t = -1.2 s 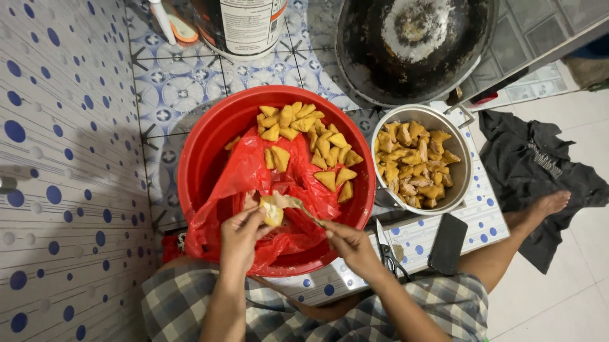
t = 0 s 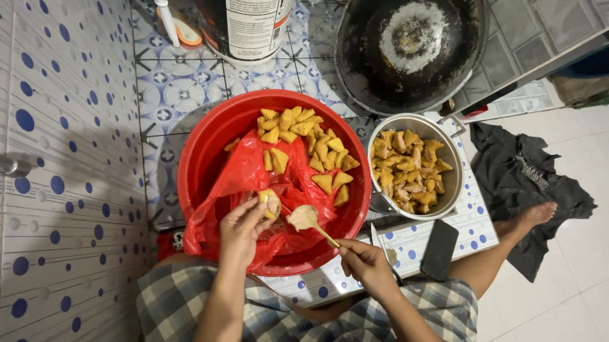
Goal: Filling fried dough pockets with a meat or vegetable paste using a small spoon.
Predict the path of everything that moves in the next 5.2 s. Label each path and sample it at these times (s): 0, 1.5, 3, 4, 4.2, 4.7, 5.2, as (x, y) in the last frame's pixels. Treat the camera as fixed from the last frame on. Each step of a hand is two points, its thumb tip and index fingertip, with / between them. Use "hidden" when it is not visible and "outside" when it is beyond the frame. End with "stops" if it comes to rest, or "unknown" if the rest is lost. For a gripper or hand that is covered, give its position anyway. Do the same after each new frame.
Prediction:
yellow fried dough pocket: (269, 204) (294, 219) (238, 198) (258, 208) (266, 212) (251, 204) (286, 222)
small spoon: (320, 230) (328, 214) hidden (300, 213) (289, 222) (318, 237) (313, 227)
left hand: (260, 209)/(260, 198) (284, 218)/(288, 213) (228, 197)/(228, 190) (247, 205)/(251, 199) (251, 209)/(258, 208) (238, 204)/(241, 202) (278, 218)/(282, 207)
right hand: (342, 249)/(330, 244) (350, 241)/(341, 223) (285, 216)/(283, 219) (321, 235)/(314, 220) (317, 242)/(303, 225) (339, 263)/(329, 240) (334, 245)/(327, 236)

